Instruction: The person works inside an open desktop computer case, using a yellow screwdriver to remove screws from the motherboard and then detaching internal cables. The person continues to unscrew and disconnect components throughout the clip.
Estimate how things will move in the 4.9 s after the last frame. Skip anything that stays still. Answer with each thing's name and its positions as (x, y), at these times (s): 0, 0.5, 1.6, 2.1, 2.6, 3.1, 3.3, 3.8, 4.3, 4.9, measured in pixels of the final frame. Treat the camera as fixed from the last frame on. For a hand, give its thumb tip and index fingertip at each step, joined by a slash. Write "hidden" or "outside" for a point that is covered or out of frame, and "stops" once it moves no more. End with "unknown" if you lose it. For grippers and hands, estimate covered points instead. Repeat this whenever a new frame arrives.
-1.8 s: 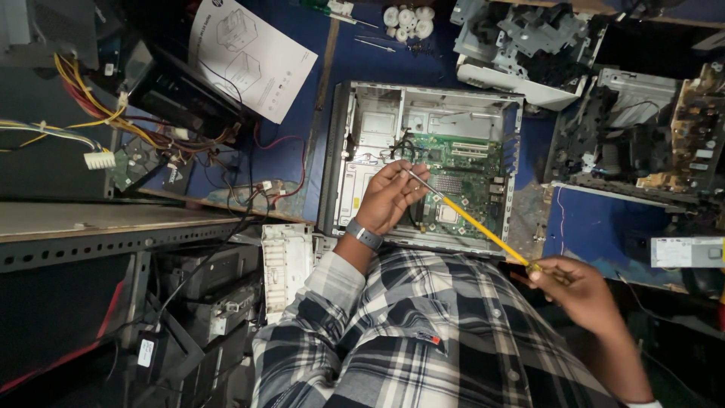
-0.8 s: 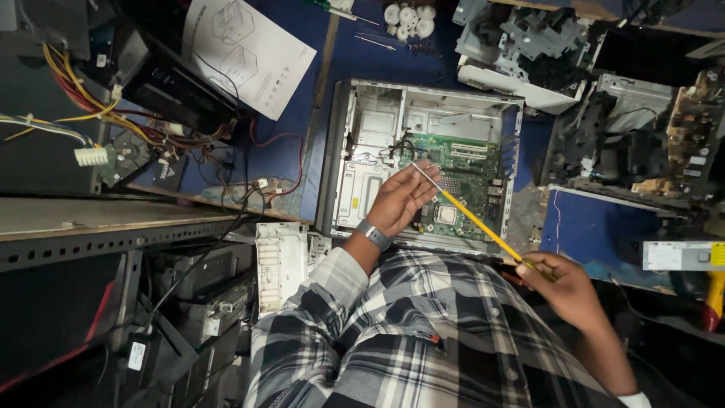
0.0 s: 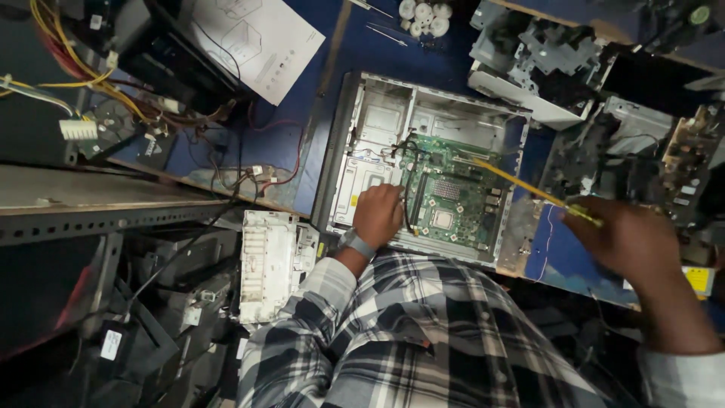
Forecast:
long yellow screwdriver: (526, 186) (512, 158) (493, 142) (471, 125) (473, 123) (469, 125) stops
right hand: (566, 221)/(577, 204) (555, 186)/(557, 173) (539, 145)/(530, 137) (489, 136)/(502, 115) (499, 124)/(507, 108) (487, 122)/(492, 109) (492, 112)/(495, 108) (494, 111)/(502, 106) (502, 107)/(505, 104) (492, 118)/(492, 108)

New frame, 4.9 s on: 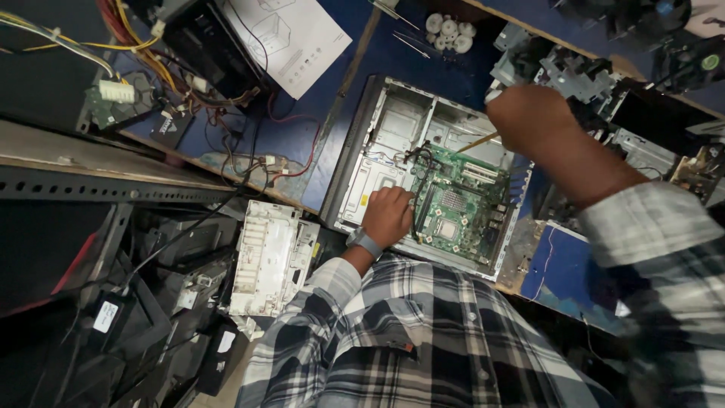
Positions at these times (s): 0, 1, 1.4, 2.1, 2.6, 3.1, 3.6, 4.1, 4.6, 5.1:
long yellow screwdriver: (485, 138) (485, 141) (481, 140) (483, 144) (477, 149) (480, 148) (482, 146) (474, 146) (487, 151) (466, 218)
left hand: (409, 209)/(413, 197) (408, 209)/(411, 197) (408, 209)/(411, 197) (409, 207)/(413, 197) (407, 208)/(411, 199) (407, 208)/(410, 199) (407, 209)/(411, 200) (407, 209)/(412, 199) (405, 210)/(411, 199) (453, 214)/(460, 197)
right hand: (513, 135)/(513, 126) (515, 137)/(520, 133) (504, 150)/(511, 132) (503, 128)/(512, 128) (493, 138)/(502, 133) (502, 150)/(512, 134) (510, 146)/(510, 136) (502, 136)/(500, 137) (519, 155)/(520, 151) (500, 255)/(499, 244)

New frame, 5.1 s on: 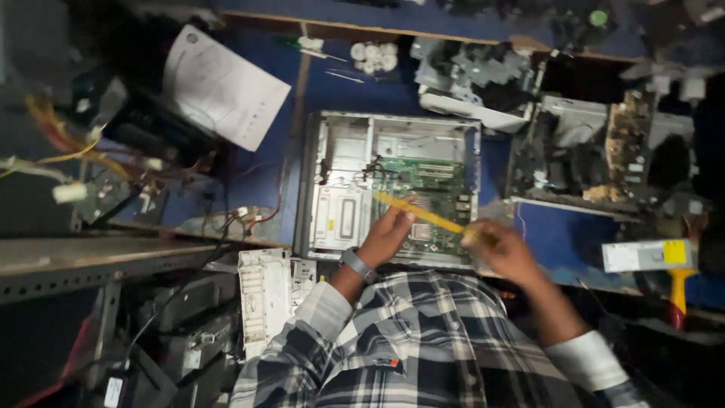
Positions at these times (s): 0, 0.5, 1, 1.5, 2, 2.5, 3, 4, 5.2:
long yellow screwdriver: (426, 215) (408, 226) (402, 247) (401, 253) (437, 255) (445, 265) (425, 256) (459, 250) (457, 248)
left hand: (411, 215)/(415, 198) (426, 228)/(434, 228) (413, 245)/(423, 234) (411, 248)/(422, 245) (469, 263)/(463, 245) (478, 270)/(480, 263) (455, 252)/(457, 252) (386, 214)/(390, 206) (380, 213)/(384, 204)
right hand: (467, 241)/(465, 232) (498, 260)/(497, 251) (519, 266)/(524, 257) (517, 258)/(519, 251) (482, 255)/(476, 249) (478, 265)/(473, 267) (460, 287)/(451, 274) (507, 288)/(496, 276) (504, 279)/(497, 269)

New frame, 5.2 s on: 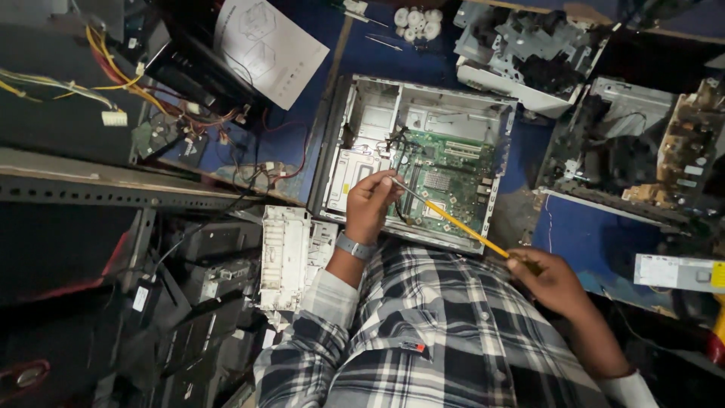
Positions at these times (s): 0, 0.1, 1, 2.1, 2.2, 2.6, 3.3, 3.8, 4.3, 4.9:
long yellow screwdriver: (467, 229) (466, 229) (497, 211) (512, 140) (510, 140) (506, 142) (505, 144) (509, 135) (507, 136) (505, 142)
left hand: (387, 179)/(394, 171) (387, 178)/(395, 172) (418, 178)/(423, 168) (396, 207)/(396, 197) stops
right hand: (509, 266)/(506, 256) (511, 266)/(508, 257) (543, 260)/(544, 251) (554, 148)/(556, 146) (552, 148)/(558, 149) (547, 148)/(552, 149) (541, 140)/(541, 135) (541, 127)/(547, 126) (535, 126)/(540, 128) (530, 126)/(532, 127)

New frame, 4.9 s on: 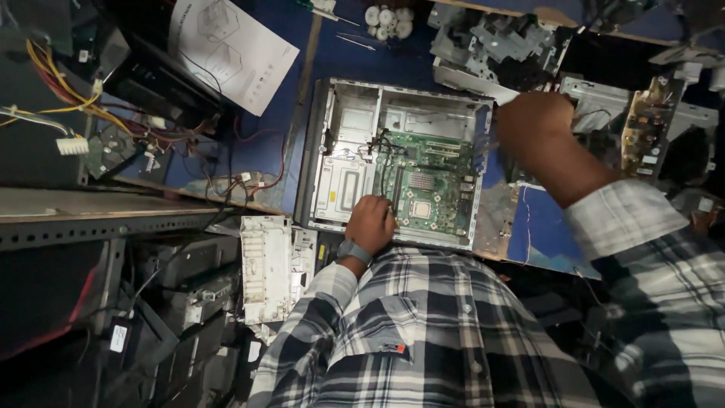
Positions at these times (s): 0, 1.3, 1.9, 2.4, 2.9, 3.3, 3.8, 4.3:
long yellow screwdriver: (491, 144) (492, 141) hidden hidden (514, 135) (423, 208) (399, 227) (403, 236)
left hand: (389, 214)/(388, 204) (391, 215)/(389, 205) (390, 214)/(390, 205) (391, 214)/(390, 206) (400, 211)/(398, 198) (447, 206)/(454, 204) (422, 225)/(424, 222) (425, 235)/(427, 233)
right hand: (514, 129)/(515, 129) (510, 138)/(514, 130) (504, 124)/(506, 125) (496, 130)/(496, 127) (536, 156)/(552, 155) (468, 258)/(463, 244) (511, 254)/(514, 245) (509, 246)/(510, 236)

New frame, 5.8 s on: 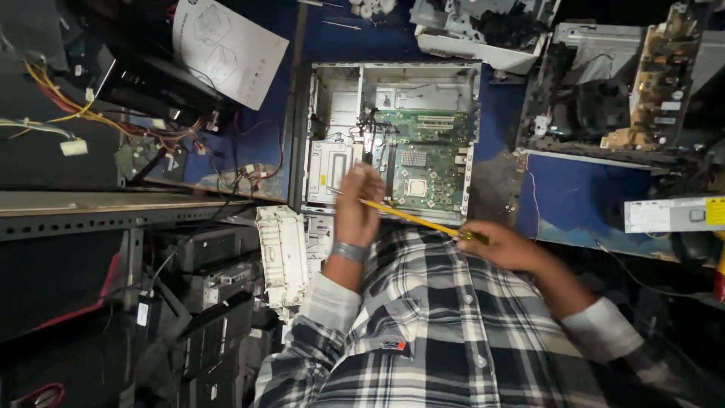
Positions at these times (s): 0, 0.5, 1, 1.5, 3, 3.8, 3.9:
long yellow screwdriver: (410, 218) (448, 212) (451, 206) (455, 205) (475, 186) (434, 155) (426, 147)
black internal cable bundle: (370, 124) (370, 124) (370, 124) (370, 124) (373, 118) (344, 123) (343, 124)
left hand: (359, 168)/(367, 168) (348, 172)/(352, 164) (361, 171)/(366, 160) (368, 175)/(373, 168) (387, 145)/(381, 127) (341, 127)/(338, 120) (340, 129)/(338, 121)
right hand: (460, 246)/(460, 245) (494, 246)/(495, 241) (496, 240)/(497, 242) (506, 234)/(504, 226) (505, 227)/(509, 228) (464, 172)/(477, 161) (456, 162)/(472, 152)

